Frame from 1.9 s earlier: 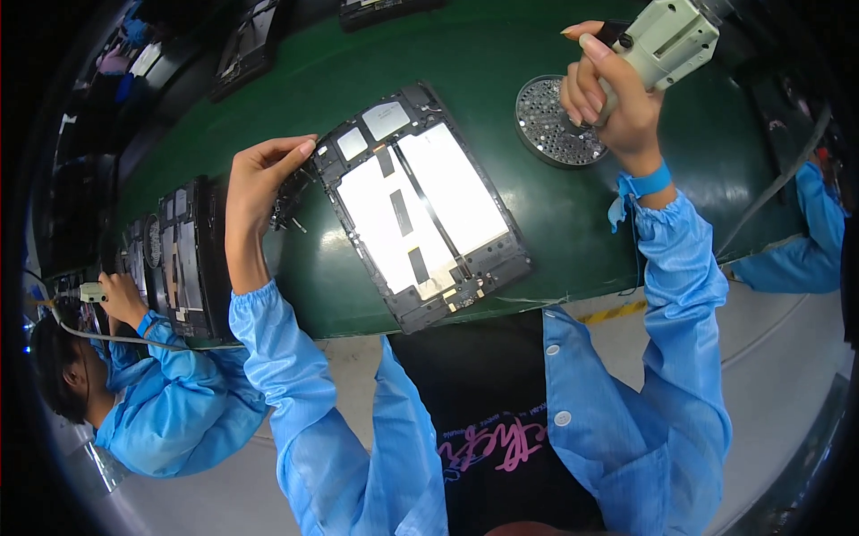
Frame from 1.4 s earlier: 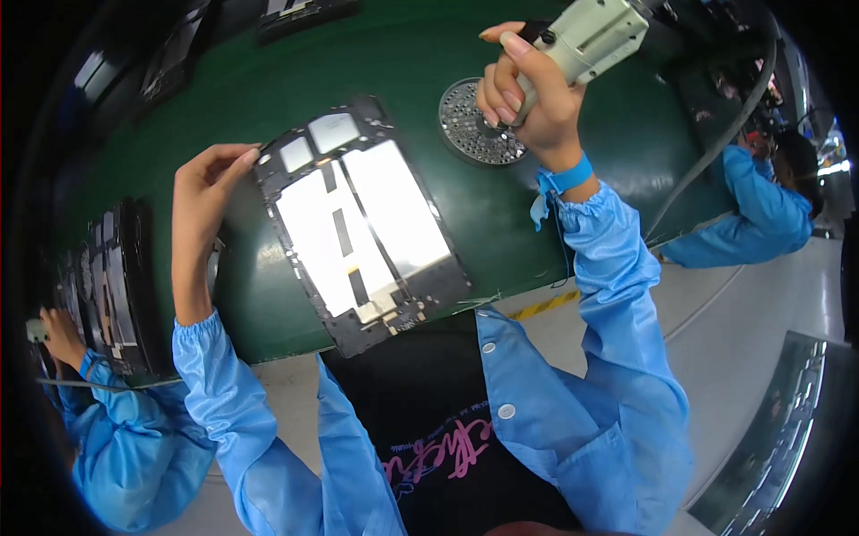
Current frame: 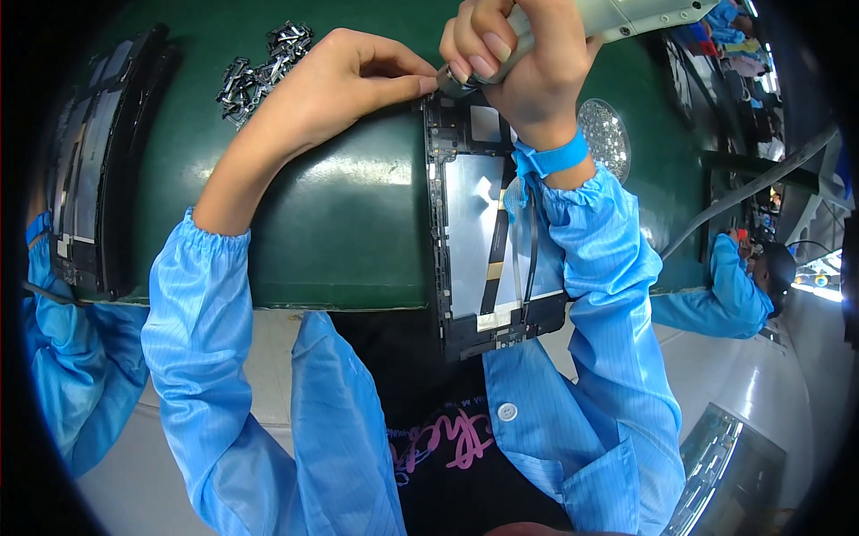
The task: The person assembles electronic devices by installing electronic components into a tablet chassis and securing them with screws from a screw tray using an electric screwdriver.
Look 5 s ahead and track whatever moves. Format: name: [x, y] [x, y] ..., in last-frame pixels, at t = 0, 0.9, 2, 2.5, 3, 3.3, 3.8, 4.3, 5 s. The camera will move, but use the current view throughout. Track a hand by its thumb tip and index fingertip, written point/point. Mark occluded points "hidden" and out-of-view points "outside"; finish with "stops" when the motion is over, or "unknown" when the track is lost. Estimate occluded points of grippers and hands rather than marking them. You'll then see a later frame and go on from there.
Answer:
pale green electric screwdriver: [591, 19] [618, 36] [578, 81] [584, 82] [579, 76] [549, 60] [508, 57] [509, 64] [493, 63]
left hand: [430, 89]/[431, 81] [415, 76]/[420, 46] [437, 105]/[447, 91] [437, 105]/[446, 92] [441, 105]/[448, 85] [422, 50]/[422, 51] [433, 80]/[427, 78] stops

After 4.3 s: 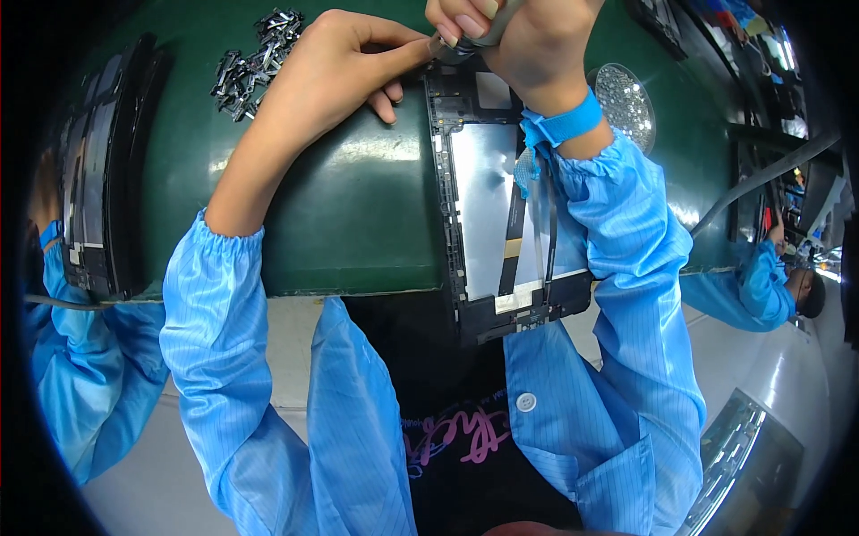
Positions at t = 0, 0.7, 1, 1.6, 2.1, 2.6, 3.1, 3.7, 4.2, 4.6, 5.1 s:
pale green electric screwdriver: [499, 16] [477, 14] outside outside outside outside outside outside [729, 47] [734, 107] [733, 124]
black and silver tablet chassis: [505, 204] [505, 204] [505, 204] [505, 204] [505, 204] [505, 204] [505, 204] [480, 185] outside outside outside
left hand: [425, 50]/[421, 59] [427, 51]/[422, 53] [410, 51]/[406, 70] [408, 50]/[407, 61] [395, 53]/[394, 67] [389, 57]/[385, 71] [392, 49]/[382, 72] [494, 312]/[490, 235] outside outside outside

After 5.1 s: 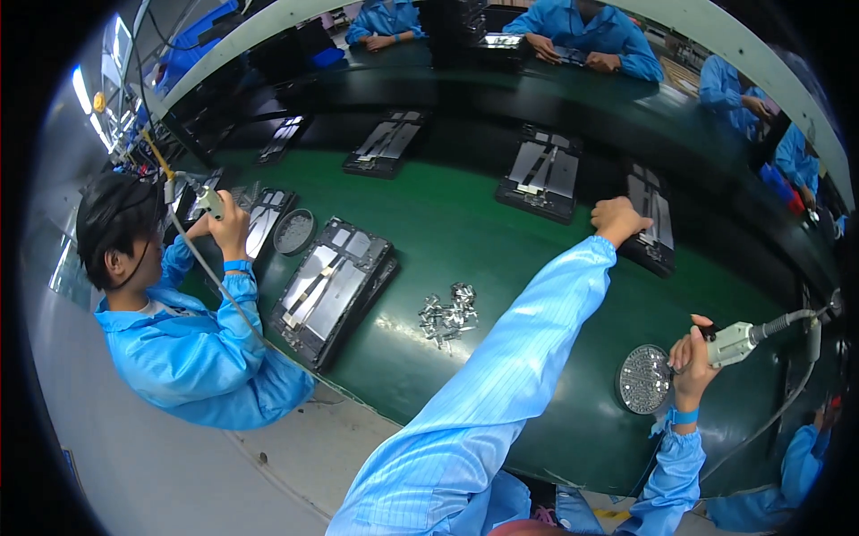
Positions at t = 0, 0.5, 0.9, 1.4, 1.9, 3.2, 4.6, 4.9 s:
pale green electric screwdriver: [729, 346] [736, 345] [745, 353] [745, 354] [748, 375] [729, 360] [770, 411] [766, 469]
black and silver tablet chassis: [648, 217] [577, 263] [557, 348] [550, 366] stops
black and silver tablet chassis: [385, 142] [385, 142] [385, 142] [385, 142] [358, 134] [434, 264] [656, 277] [717, 359]
left hand: [652, 229]/[614, 208] [561, 284]/[545, 260] [537, 395]/[512, 341] [471, 362]/[465, 320] [345, 157]/[324, 169] [392, 332]/[375, 324] [638, 318]/[617, 309] [708, 386]/[688, 376]
right hand: [698, 329]/[696, 317] [708, 329]/[706, 316] [722, 333]/[721, 319] [719, 333]/[719, 316] [721, 352]/[720, 336] [697, 342]/[696, 326] [745, 387]/[745, 369] [744, 445]/[747, 432]

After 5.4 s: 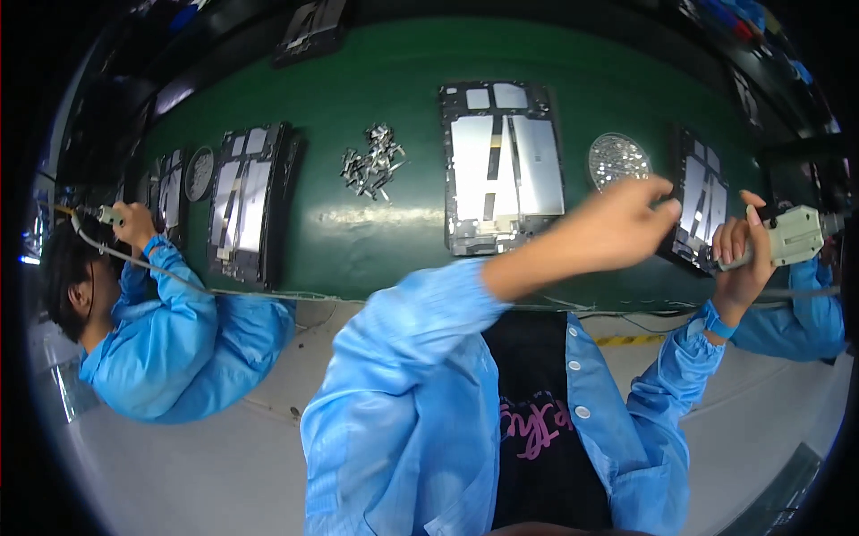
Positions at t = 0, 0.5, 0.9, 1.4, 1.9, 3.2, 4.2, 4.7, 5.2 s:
pale green electric screwdriver: [788, 237] [726, 145] [697, 138] [686, 138] [693, 141] [694, 138] [667, 103] [679, 147] [646, 155]
left hand: [680, 213]/[665, 201] [396, 191]/[383, 181] [375, 181]/[370, 178] [370, 91]/[367, 83] [368, 106]/[368, 97] [449, 87]/[455, 72] [485, 137]/[486, 117] [541, 198]/[544, 184] [538, 200]/[541, 188]
right hand: [755, 213]/[741, 190] [680, 127]/[666, 112] [648, 123]/[633, 110] [640, 123]/[629, 112] [648, 126]/[633, 115] [641, 132]/[629, 117] [599, 94]/[560, 76] [622, 102]/[572, 67] [633, 120]/[578, 78]

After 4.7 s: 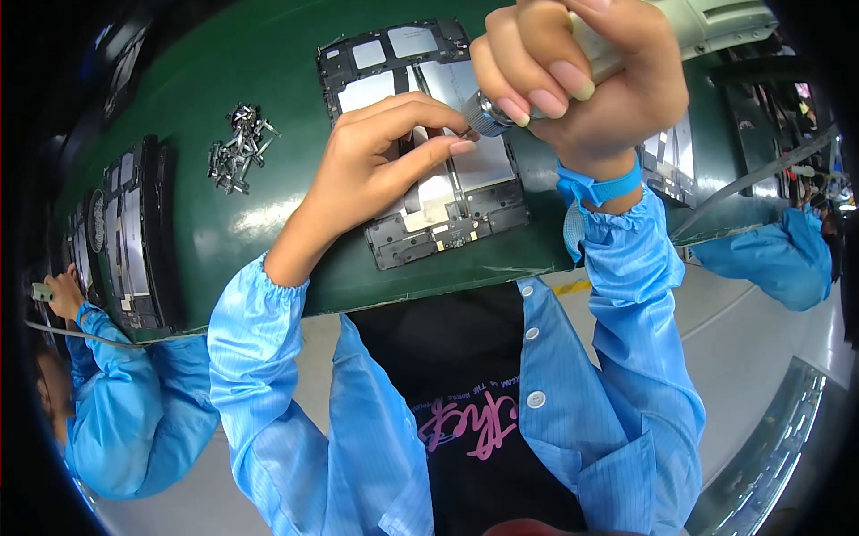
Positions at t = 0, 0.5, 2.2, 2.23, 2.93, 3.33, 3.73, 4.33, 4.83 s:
pale green electric screwdriver: [678, 27] [626, 39] outside outside outside outside [319, 7] [310, 28] [304, 35]
left hand: [462, 149]/[463, 129] [458, 152]/[459, 135] [306, 41]/[311, 42] [315, 47]/[320, 50] [331, 54]/[339, 56] [332, 52]/[339, 52] [333, 50]/[342, 49] [332, 53]/[340, 53] [326, 46]/[335, 60]

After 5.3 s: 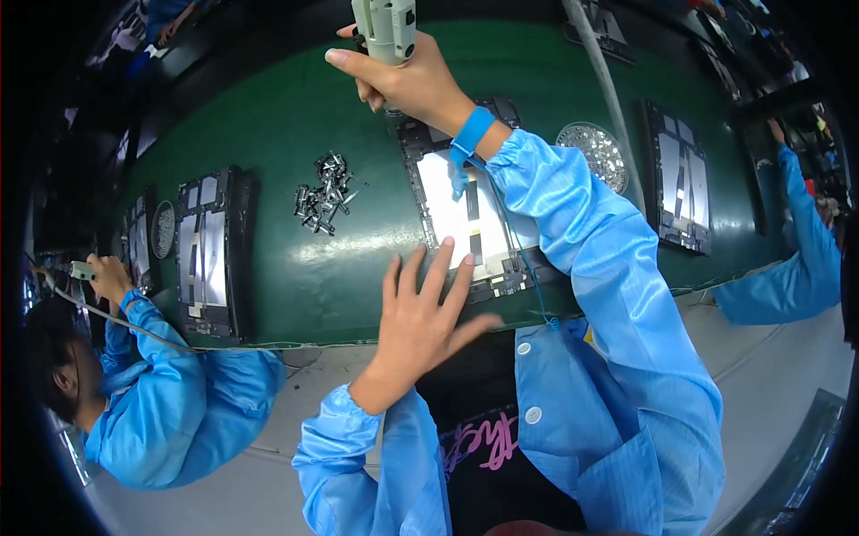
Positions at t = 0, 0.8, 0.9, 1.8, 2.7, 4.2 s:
pale green electric screwdriver: [387, 27] [694, 82] [693, 101] [676, 119] [674, 113] [683, 116]
black and silver tablet chassis: [476, 204] outside [464, 35] stops
left hand: [486, 313]/[469, 257] [397, 40]/[386, 15] [414, 35]/[409, 10] [442, 136]/[433, 135] [442, 106]/[439, 90] [318, 154]/[314, 141]
right hand: [339, 60]/[347, 65] [648, 67]/[635, 60] [642, 87]/[628, 80] [628, 110]/[611, 109] [625, 105]/[599, 87] [636, 105]/[615, 90]

